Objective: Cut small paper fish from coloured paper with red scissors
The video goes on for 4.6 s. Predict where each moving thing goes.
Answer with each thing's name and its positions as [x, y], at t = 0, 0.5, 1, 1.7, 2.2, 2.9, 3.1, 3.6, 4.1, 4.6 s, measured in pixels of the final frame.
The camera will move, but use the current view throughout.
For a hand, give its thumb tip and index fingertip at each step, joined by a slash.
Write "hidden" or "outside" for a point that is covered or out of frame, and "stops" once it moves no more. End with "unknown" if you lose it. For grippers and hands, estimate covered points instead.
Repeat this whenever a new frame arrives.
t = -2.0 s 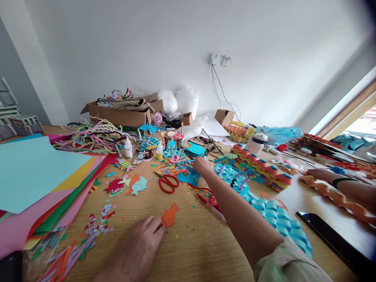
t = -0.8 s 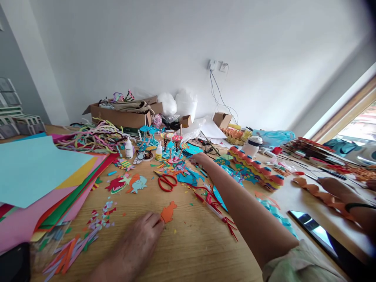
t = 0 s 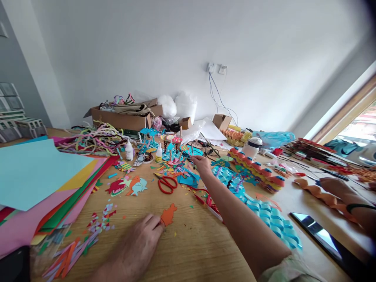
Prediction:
black pen with clear barrel: [192, 155] [194, 155] [195, 152] [191, 185] [187, 205] [189, 217] stops
left hand: [155, 232]/[166, 232] [155, 233]/[166, 232] [155, 231]/[165, 232] [156, 232]/[166, 233] [156, 232]/[166, 231] [156, 232]/[165, 229] [156, 232]/[165, 229] [161, 235]/[169, 226] stops
right hand: [190, 158]/[191, 157] [189, 157]/[191, 156] [192, 153]/[193, 153] [186, 175]/[185, 169] [178, 202]/[180, 209] [176, 216]/[172, 217] stops

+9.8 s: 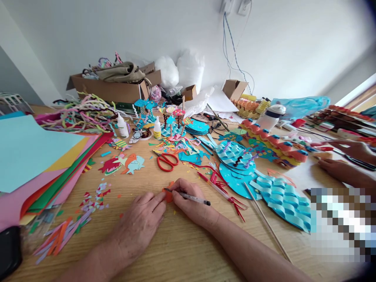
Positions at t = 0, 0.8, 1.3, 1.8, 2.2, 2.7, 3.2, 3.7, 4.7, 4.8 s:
black pen with clear barrel: [187, 196] [188, 196] [188, 197] [187, 198] [188, 197] [192, 193] [200, 198] [198, 211] stops
right hand: [175, 193]/[169, 193] [175, 195]/[169, 195] [174, 195]/[169, 195] [173, 197]/[168, 197] [175, 195]/[168, 195] [179, 191]/[174, 191] [186, 200]/[181, 199] [182, 207]/[178, 208] stops

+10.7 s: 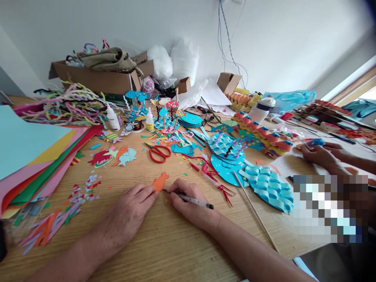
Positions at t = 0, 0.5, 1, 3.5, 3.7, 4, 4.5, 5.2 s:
black pen with clear barrel: [188, 198] [188, 199] [188, 199] hidden hidden [196, 138] stops
red pen with translucent barrel: [206, 175] [206, 175] [206, 175] [206, 175] [206, 175] [206, 175] [206, 175] [187, 183]
left hand: [145, 200]/[159, 194] [146, 200]/[159, 194] [146, 200]/[159, 194] [143, 200]/[160, 194] [144, 200]/[160, 195] [144, 199]/[160, 194] [148, 198]/[157, 196] [136, 194]/[153, 197]

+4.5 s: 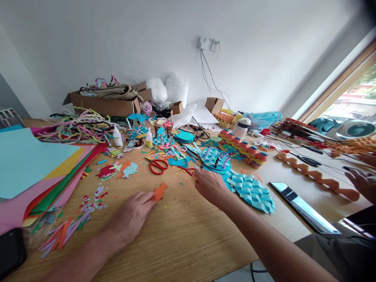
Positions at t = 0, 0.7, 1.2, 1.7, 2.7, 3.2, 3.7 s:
red pen with translucent barrel: [192, 175] [182, 183] [176, 190] [175, 193] [174, 196] stops
left hand: [150, 204]/[158, 203] [141, 200]/[154, 203] [147, 206]/[159, 203] stops
right hand: [199, 179]/[196, 179] [173, 187]/[173, 178] [164, 190]/[163, 191] [163, 194]/[161, 194] [162, 197]/[159, 196] [163, 197]/[159, 197] [164, 197]/[162, 198]

